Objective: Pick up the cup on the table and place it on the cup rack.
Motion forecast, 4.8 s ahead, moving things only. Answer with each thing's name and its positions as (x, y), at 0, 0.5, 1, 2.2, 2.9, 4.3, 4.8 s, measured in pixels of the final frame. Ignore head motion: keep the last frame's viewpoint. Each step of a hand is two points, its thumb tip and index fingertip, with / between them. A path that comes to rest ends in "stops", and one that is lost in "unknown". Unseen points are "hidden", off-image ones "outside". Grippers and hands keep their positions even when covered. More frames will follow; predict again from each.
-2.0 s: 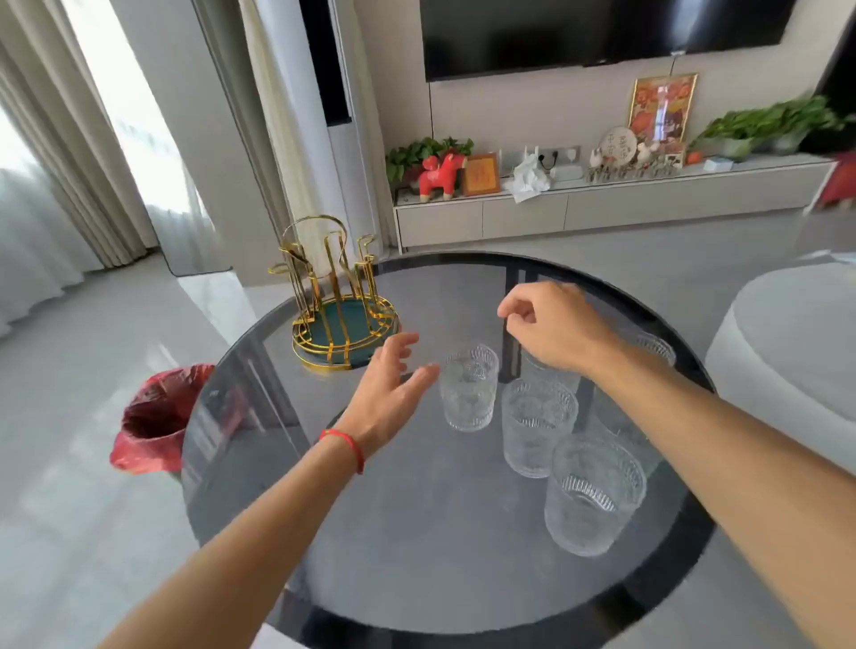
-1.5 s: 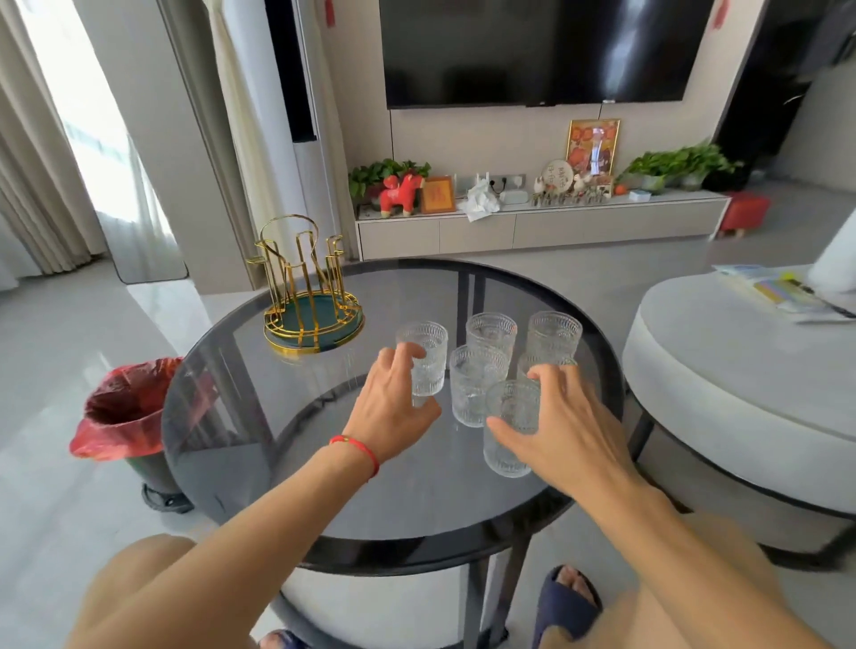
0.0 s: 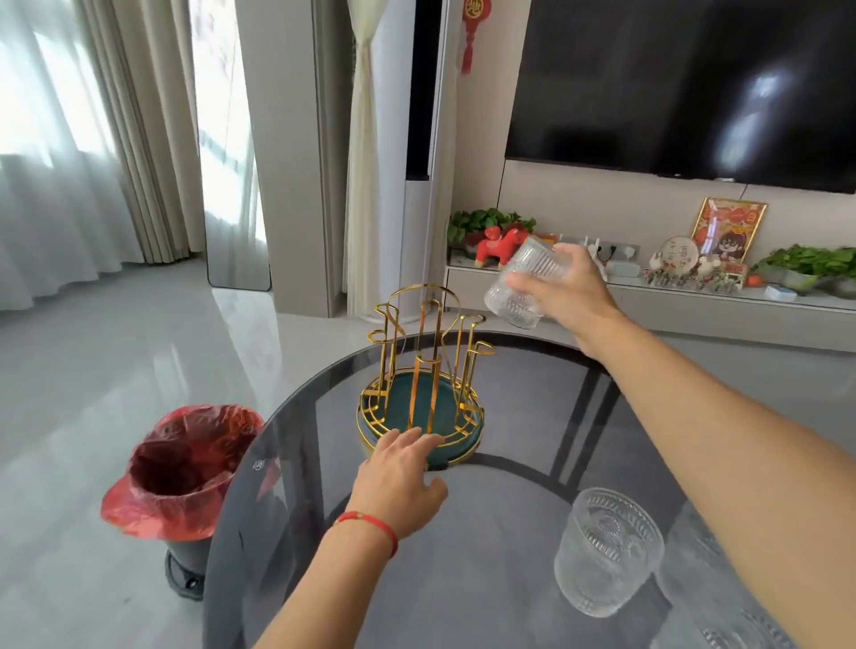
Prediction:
clear ribbed glass cup: (524, 282) (449, 284) (430, 325) stops
clear ribbed glass cup: (606, 551) (606, 551) (606, 551) (594, 562) (503, 475) (382, 322) (380, 336)
left hand: (440, 473)/(442, 428) (427, 477)/(437, 434) (424, 478)/(436, 437) (493, 559)/(505, 537) (528, 489)/(489, 450) (424, 484)/(421, 424) (421, 487)/(418, 426)
right hand: (505, 276)/(542, 250) (437, 282)/(458, 255) (429, 335)/(422, 299) (627, 597)/(559, 519) (484, 534)/(484, 434) (365, 315)/(398, 284) (369, 317)/(402, 295)

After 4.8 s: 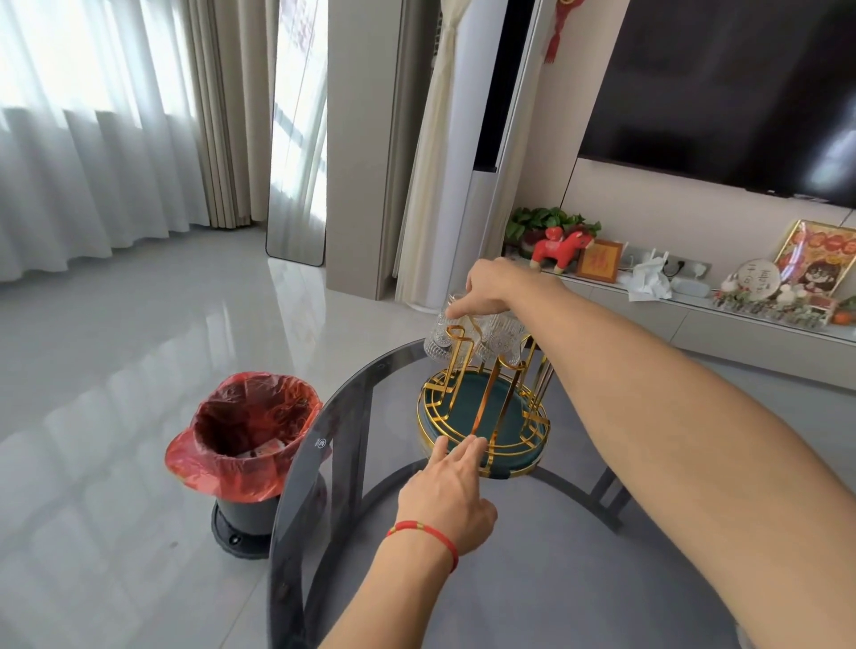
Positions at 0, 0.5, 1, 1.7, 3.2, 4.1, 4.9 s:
clear ribbed glass cup: outside outside outside (666, 605) (554, 345) (559, 356) (559, 356)
left hand: (484, 496)/(486, 431) (501, 522)/(502, 459) outside/(671, 598) (638, 535)/(621, 518) (513, 493)/(520, 450) (617, 606)/(631, 543) (687, 620)/(655, 587)
right hand: (445, 310)/(478, 291) (611, 406)/(604, 399) (749, 597)/(761, 539) (657, 601)/(652, 526) (534, 346)/(557, 308) (712, 546)/(695, 512) outside/(723, 585)

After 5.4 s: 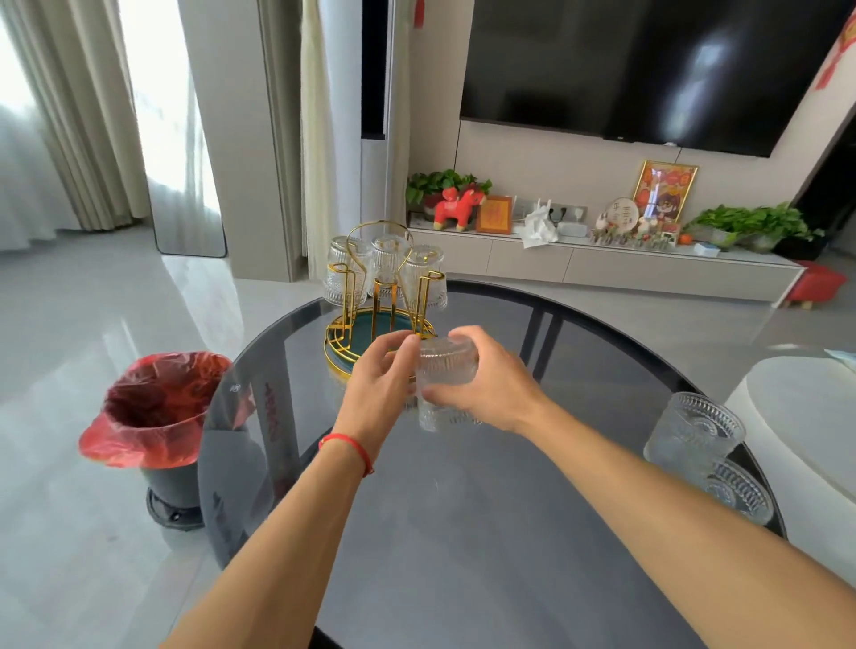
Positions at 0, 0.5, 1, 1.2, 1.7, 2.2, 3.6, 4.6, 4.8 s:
clear ribbed glass cup: (447, 381) (447, 253) (418, 283) (420, 296) (426, 300) stops
clear ribbed glass cup: (733, 496) (733, 496) (733, 496) (733, 496) (733, 496) (731, 528) (445, 408) (345, 274) (343, 286)
left hand: (420, 341)/(421, 334) (398, 400)/(391, 357) (397, 404)/(391, 363) (399, 401)/(392, 362) (407, 401)/(405, 367) (506, 453)/(516, 418) (452, 368)/(429, 341) (387, 405)/(390, 359) (386, 405)/(389, 361)
right hand: (420, 389)/(446, 335) (422, 252)/(469, 211) (399, 287)/(436, 241) (403, 305)/(440, 254) (422, 328)/(461, 264) (667, 462)/(668, 437) (419, 412)/(436, 367) (325, 269)/(373, 245) (323, 287)/(365, 279)

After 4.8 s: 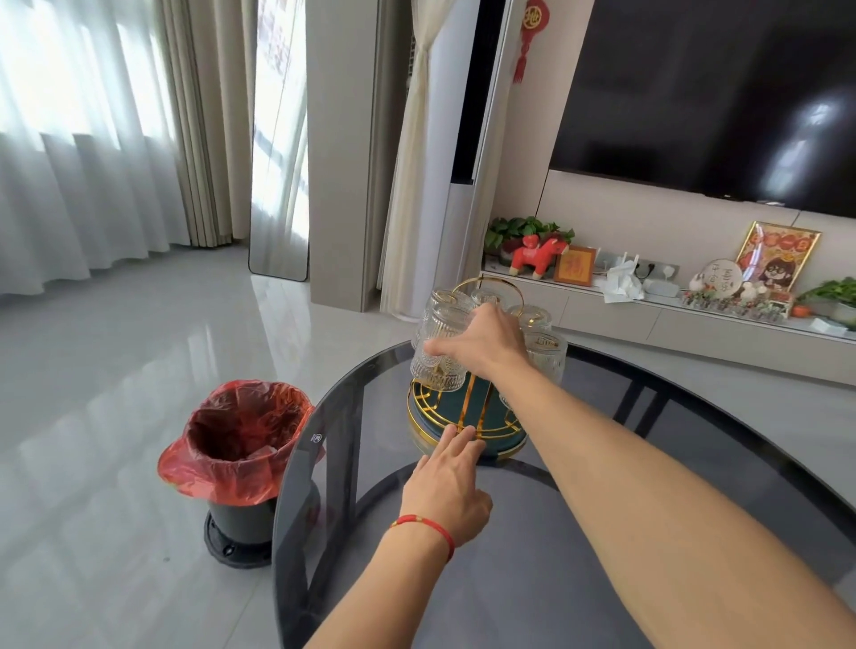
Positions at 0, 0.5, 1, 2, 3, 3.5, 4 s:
clear ribbed glass cup: outside outside outside (641, 551) (500, 327) (485, 361) (482, 378)
left hand: (476, 488)/(482, 434) (475, 490)/(483, 441) (612, 531)/(624, 487) (641, 515)/(588, 457) (473, 490)/(473, 425) (473, 490)/(474, 427) (474, 497)/(471, 436)
right hand: (423, 344)/(467, 339) (444, 356)/(473, 323) (794, 527)/(792, 505) (643, 599)/(651, 513) (473, 329)/(526, 282) (461, 359)/(492, 317) (460, 366)/(499, 340)

